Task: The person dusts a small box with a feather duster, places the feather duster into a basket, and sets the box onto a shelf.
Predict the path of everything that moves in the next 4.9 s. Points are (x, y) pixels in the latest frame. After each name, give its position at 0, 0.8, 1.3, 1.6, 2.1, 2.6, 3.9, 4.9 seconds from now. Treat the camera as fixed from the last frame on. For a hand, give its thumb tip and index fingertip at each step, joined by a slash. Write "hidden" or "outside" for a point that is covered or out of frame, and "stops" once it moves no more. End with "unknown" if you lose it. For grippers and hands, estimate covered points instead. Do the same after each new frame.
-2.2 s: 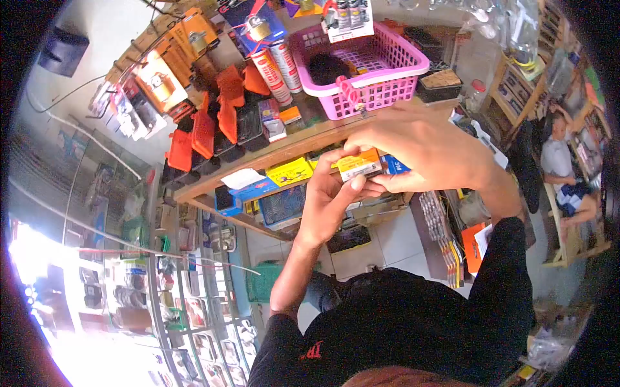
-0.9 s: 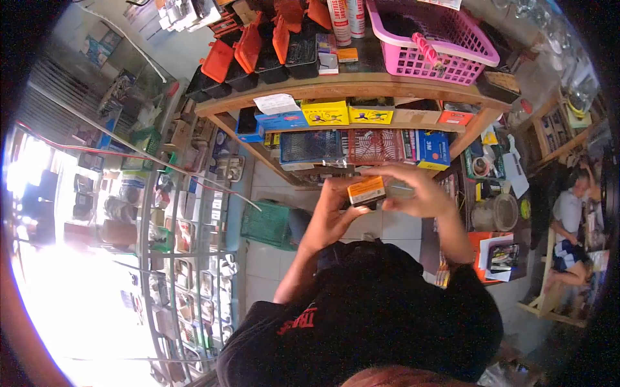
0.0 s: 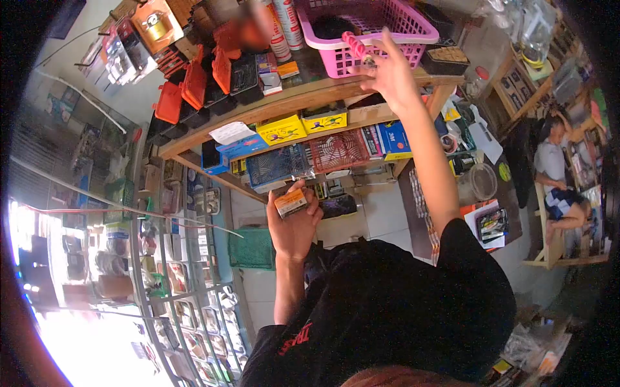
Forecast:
small orange box: (291, 202) (270, 198) (248, 201) (238, 211) (221, 214) (224, 213) (224, 220) (233, 214)
black feather duster with pink handle: (342, 33) (357, 90) (356, 168) (344, 199) (308, 224) (302, 234) (344, 167) (319, 184)
left hand: (272, 194)/(302, 182) (255, 196)/(272, 181) (229, 196)/(247, 185) (210, 204)/(237, 191) (201, 213)/(225, 197) (200, 213)/(224, 197) (200, 216)/(221, 201) (211, 210)/(227, 196)
right hand: (389, 35)/(366, 45) (374, 163)/(370, 167) (370, 228)/(368, 236) (371, 238)/(367, 229) (369, 253)/(354, 242) (361, 253)/(344, 243) (369, 233)/(363, 223) (354, 235)/(342, 222)

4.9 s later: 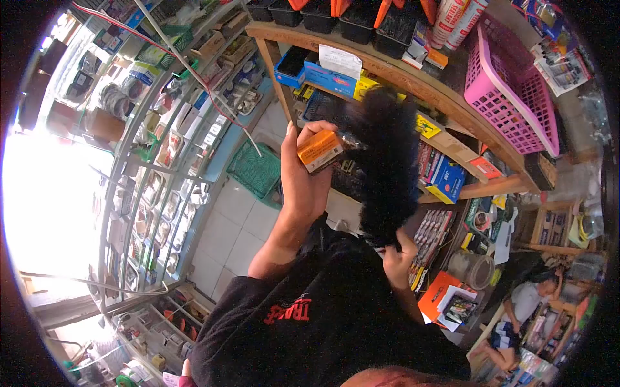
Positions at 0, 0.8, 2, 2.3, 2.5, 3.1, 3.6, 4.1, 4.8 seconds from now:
small orange box: (320, 151) (312, 154) hidden hidden (320, 169) hidden hidden (318, 167) (329, 160)
black feather duster with pink handle: (388, 174) (361, 176) (344, 189) (338, 188) (379, 175) (348, 204) (354, 202) stops
left hand: (297, 127)/(328, 127) (290, 125)/(332, 126) (311, 154)/(308, 133) (316, 155)/(317, 142) (313, 146)/(327, 147) (313, 164)/(319, 145) (318, 164)/(327, 146) (323, 163)/(331, 148) (328, 163)/(337, 147)
right hand: (389, 245)/(388, 226) (387, 237)/(383, 227) (383, 258)/(379, 239) (385, 256)/(380, 235) (404, 245)/(400, 225) (407, 260)/(398, 237) (409, 259)/(404, 236) (413, 262)/(407, 240) (413, 256)/(405, 236)

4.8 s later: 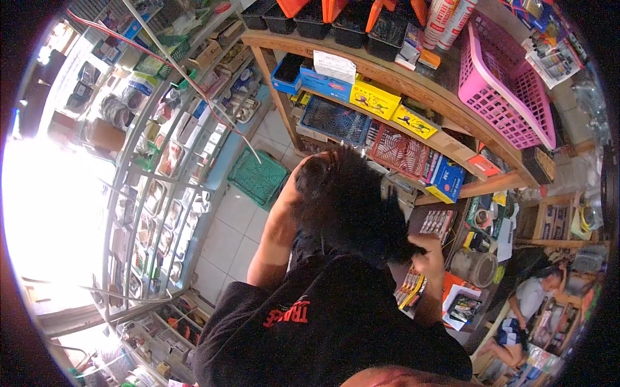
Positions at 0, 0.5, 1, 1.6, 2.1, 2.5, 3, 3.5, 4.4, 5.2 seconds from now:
small orange box: (326, 164) (334, 158) (337, 159) (323, 161) (312, 164) hidden hidden hidden (300, 162) (308, 151)
black feather duster with pink handle: (356, 208) (385, 180) (390, 178) (349, 189) (352, 180) (344, 177) (315, 176) (317, 174) (349, 184) (359, 182)
left hand: (325, 167)/(333, 151) (323, 144)/(341, 145) (325, 154)/(340, 141) (302, 148)/(328, 135) (308, 145)/(330, 131) (340, 154)/(352, 142) (328, 165)/(343, 155) (340, 170)/(350, 156) (294, 141)/(323, 129) (299, 137)/(317, 136)
right hand: (414, 256)/(405, 236) (415, 240)/(415, 222) (409, 231)/(410, 224) (380, 249)/(379, 232) (378, 246)/(377, 228) (374, 243)/(370, 225) (366, 228)/(366, 219) (362, 226)/(363, 217) (373, 249)/(371, 236) (383, 235)/(382, 230)

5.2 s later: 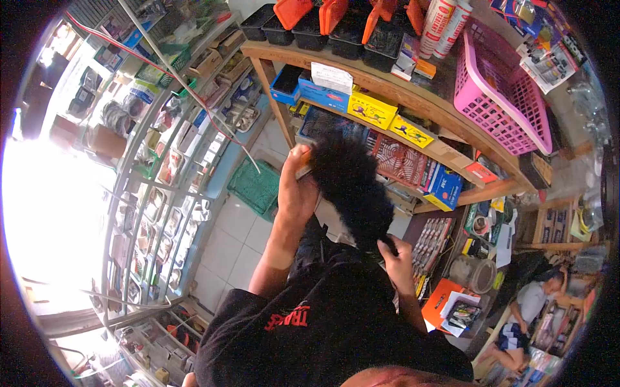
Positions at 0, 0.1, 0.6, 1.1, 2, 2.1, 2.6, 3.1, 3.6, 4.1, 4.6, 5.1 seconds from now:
small orange box: (305, 163) (311, 169) (314, 163) (306, 165) (286, 170) (286, 170) (297, 160) (306, 151) (310, 164) hidden hidden hidden
black feather duster with pink handle: (356, 192) (373, 188) (334, 208) (338, 212) (337, 207) (337, 204) (334, 212) (334, 203) (341, 218) (349, 203) (355, 186) (331, 188)
left hand: (297, 148)/(314, 148) (302, 151)/(313, 148) (306, 154)/(315, 151) (310, 174)/(314, 158) (289, 164)/(291, 150) (289, 167)/(290, 154) (285, 167)/(286, 162) (295, 152)/(313, 142) (302, 158)/(315, 156) (310, 160)/(322, 156) (335, 188)/(339, 167) (330, 193)/(340, 176)
right hand: (379, 243)/(378, 239) (384, 240)/(381, 238) (374, 259)/(374, 249) (378, 264)/(379, 251) (373, 264)/(376, 254) (371, 262)/(373, 252) (366, 267)/(367, 261) (375, 256)/(374, 248) (391, 261)/(389, 244) (385, 260)/(384, 243) (378, 249)/(376, 233) (372, 245)/(368, 230)

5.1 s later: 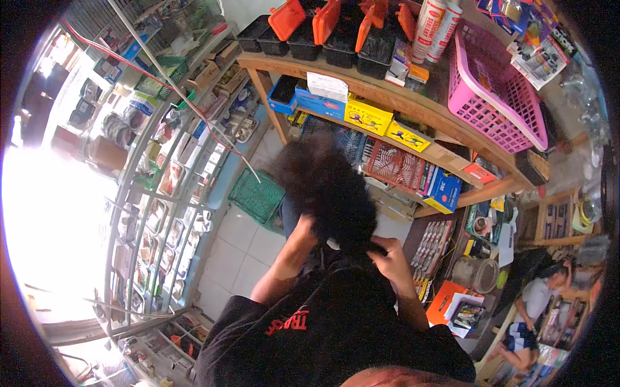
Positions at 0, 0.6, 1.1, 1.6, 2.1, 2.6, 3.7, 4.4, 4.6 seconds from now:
small orange box: hidden (325, 172) (325, 171) (324, 169) (324, 168) hidden hidden (311, 165) (309, 168)
black feather duster with pink handle: (329, 195) (404, 181) (346, 177) (325, 189) (366, 176) (319, 201) (338, 199) (373, 184) (363, 196)
left hand: (329, 199)/(337, 183) (317, 166)/(328, 159) (322, 174)/(340, 167) (326, 182)/(339, 173) (327, 173)/(321, 162) (312, 182)/(308, 164) (304, 175)/(299, 165) (306, 171)/(300, 163) (311, 176)/(302, 163)
right hand: (372, 249)/(367, 234) (395, 248)/(384, 237) (379, 243)/(379, 242) (375, 246)/(375, 251) (397, 249)/(390, 242) (381, 261)/(379, 259) (399, 255)/(394, 253) (405, 252)/(404, 247) (409, 257)/(411, 262)

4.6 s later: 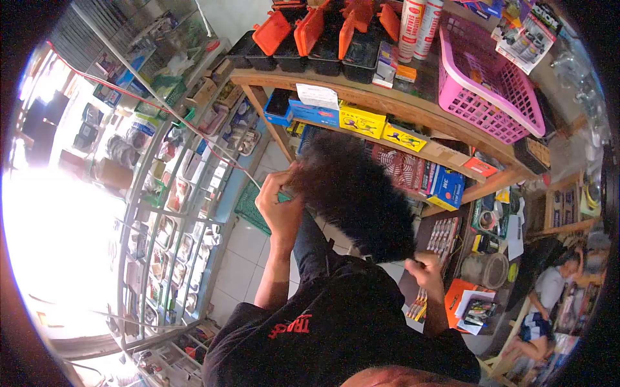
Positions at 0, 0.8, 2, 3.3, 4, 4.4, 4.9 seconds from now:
small orange box: (299, 178) (303, 179) (313, 180) (417, 55) (405, 68) (405, 67) (411, 63)
black feather duster with pink handle: (360, 201) (370, 191) (484, 77) stops
left hand: (303, 186)/(292, 175) (302, 184)/(294, 175) (323, 186)/(313, 174) (411, 107)/(402, 84) (418, 105)/(404, 69) stops
right hand: (408, 259)/(411, 263) (403, 257)/(407, 261) (517, 77)/(505, 72) (424, 73)/(426, 54) (416, 71)/(409, 59) (415, 69)/(413, 53) (505, 141)/(499, 137)

